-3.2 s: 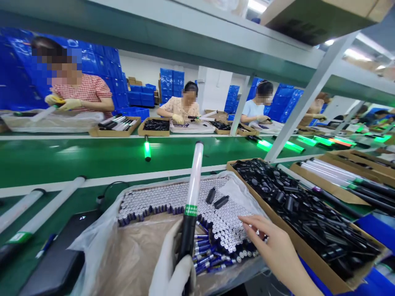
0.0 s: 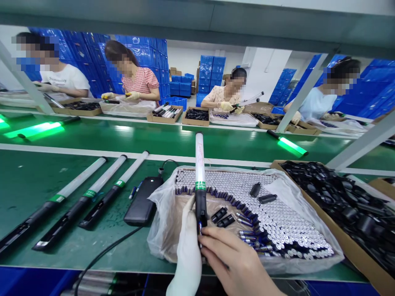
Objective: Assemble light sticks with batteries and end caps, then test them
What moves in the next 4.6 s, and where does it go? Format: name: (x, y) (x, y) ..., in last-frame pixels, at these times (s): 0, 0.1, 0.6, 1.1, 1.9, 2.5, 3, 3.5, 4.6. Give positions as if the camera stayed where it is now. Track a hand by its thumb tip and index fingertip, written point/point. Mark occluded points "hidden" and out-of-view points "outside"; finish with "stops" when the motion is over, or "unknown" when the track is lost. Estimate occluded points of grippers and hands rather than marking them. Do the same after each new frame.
light stick with black handle: (200, 187) (201, 188) (203, 187) (210, 188) (212, 191) (220, 191) (222, 193) (224, 194) (228, 175)
purple battery: hidden hidden hidden (220, 224) (207, 222) hidden hidden hidden hidden
purple battery: hidden hidden hidden hidden (238, 241) (234, 219) (215, 227) (212, 235) (211, 218)
left hand: (198, 211)/(197, 200) (198, 212)/(197, 200) (208, 219)/(197, 199) (201, 212)/(205, 199) (213, 224)/(201, 203) (213, 215)/(208, 202) unknown
right hand: (210, 247)/(198, 242) (208, 244)/(196, 242) (236, 240)/(226, 242) (227, 223)/(222, 221) (240, 239)/(232, 237) (236, 224)/(231, 222) (224, 228)/(219, 230) (220, 231)/(214, 225) (271, 201)/(268, 196)

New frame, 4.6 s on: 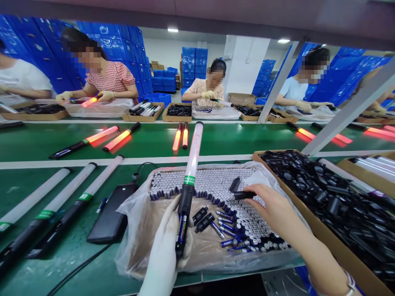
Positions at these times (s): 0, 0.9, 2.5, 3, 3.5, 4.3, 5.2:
light stick with black handle: (189, 183) (191, 193) (157, 132) (150, 145) stops
light stick with black handle: (85, 197) (85, 197) (85, 197) (85, 197) (84, 207) (170, 200) (173, 196)
black battery cover: (244, 195) (184, 250) hidden hidden hidden hidden hidden
purple battery: hidden hidden hidden hidden hidden (192, 250) (176, 250)
left hand: (179, 210)/(179, 200) (174, 219)/(190, 211) (157, 142)/(155, 146) (128, 166)/(123, 166) (76, 230)/(78, 219) (161, 224)/(181, 218) (159, 234)/(169, 219)
right hand: (247, 197)/(244, 192) (193, 239)/(188, 230) unknown

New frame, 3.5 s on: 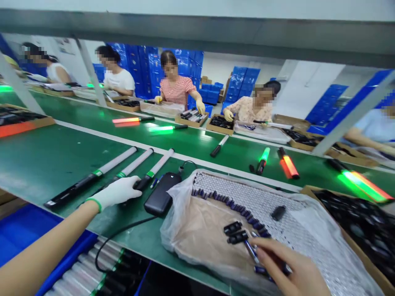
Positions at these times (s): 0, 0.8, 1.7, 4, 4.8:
light stick with black handle: (149, 176) (221, 195) (222, 194) (239, 194) (242, 201)
purple battery: hidden (241, 248) (227, 240) hidden hidden
left hand: (140, 191)/(141, 184) (212, 212)/(224, 217) (206, 221)/(209, 213) (227, 218)/(222, 206) (237, 230)/(223, 206)

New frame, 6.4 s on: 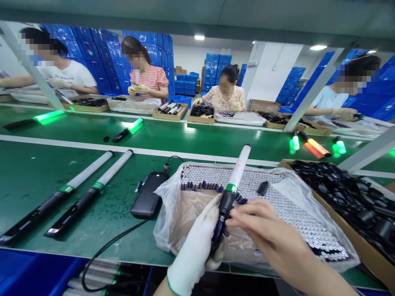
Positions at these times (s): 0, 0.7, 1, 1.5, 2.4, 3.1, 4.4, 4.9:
light stick with black handle: (231, 190) (279, 181) (367, 173) (317, 159) (210, 176) (222, 178) hidden hidden
black battery cover: hidden (229, 205) (229, 205) (229, 205) (225, 204) (233, 209) (236, 230) (238, 230)
left hand: (218, 205)/(222, 200) (222, 212)/(210, 196) (256, 206)/(230, 184) (227, 197)/(220, 197) (210, 201)/(208, 202) (217, 202)/(224, 207) unknown
right hand: (250, 226)/(230, 217) (356, 274)/(335, 257) (328, 227)/(309, 214) (340, 238)/(330, 221) (241, 209)/(230, 203) (240, 209)/(232, 191) (244, 224)/(238, 220) (247, 226)/(239, 224)

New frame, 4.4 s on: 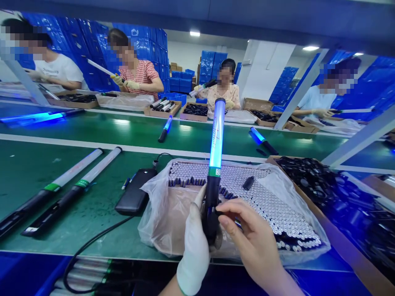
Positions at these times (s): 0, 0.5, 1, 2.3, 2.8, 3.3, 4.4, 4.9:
light stick with black handle: hidden hidden (217, 174) (175, 130) (150, 135) stops
light stick with black handle: (82, 184) (82, 184) (82, 184) (82, 184) (82, 184) (83, 184) (151, 180) (164, 179)
purple battery: hidden hidden hidden hidden hidden hidden (178, 185) (154, 224)
right hand: (221, 217)/(215, 214) (224, 219)/(217, 217) (220, 211)/(222, 189) unknown

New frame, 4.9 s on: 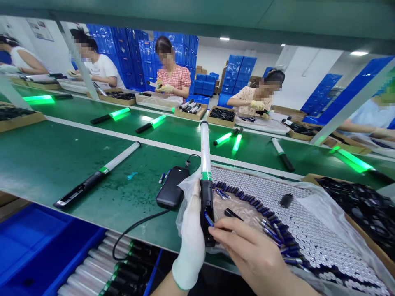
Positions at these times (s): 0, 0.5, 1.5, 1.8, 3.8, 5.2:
light stick with black handle: (206, 178) (213, 188) hidden hidden (222, 190) hidden
purple battery: hidden hidden (220, 196) (229, 212) hidden hidden
left hand: (197, 197)/(195, 180) (213, 229)/(205, 194) unknown
right hand: (227, 236)/(212, 235) (219, 223)/(225, 222) (225, 200)/(213, 192) (231, 215)/(229, 206) (226, 221)/(216, 223) outside

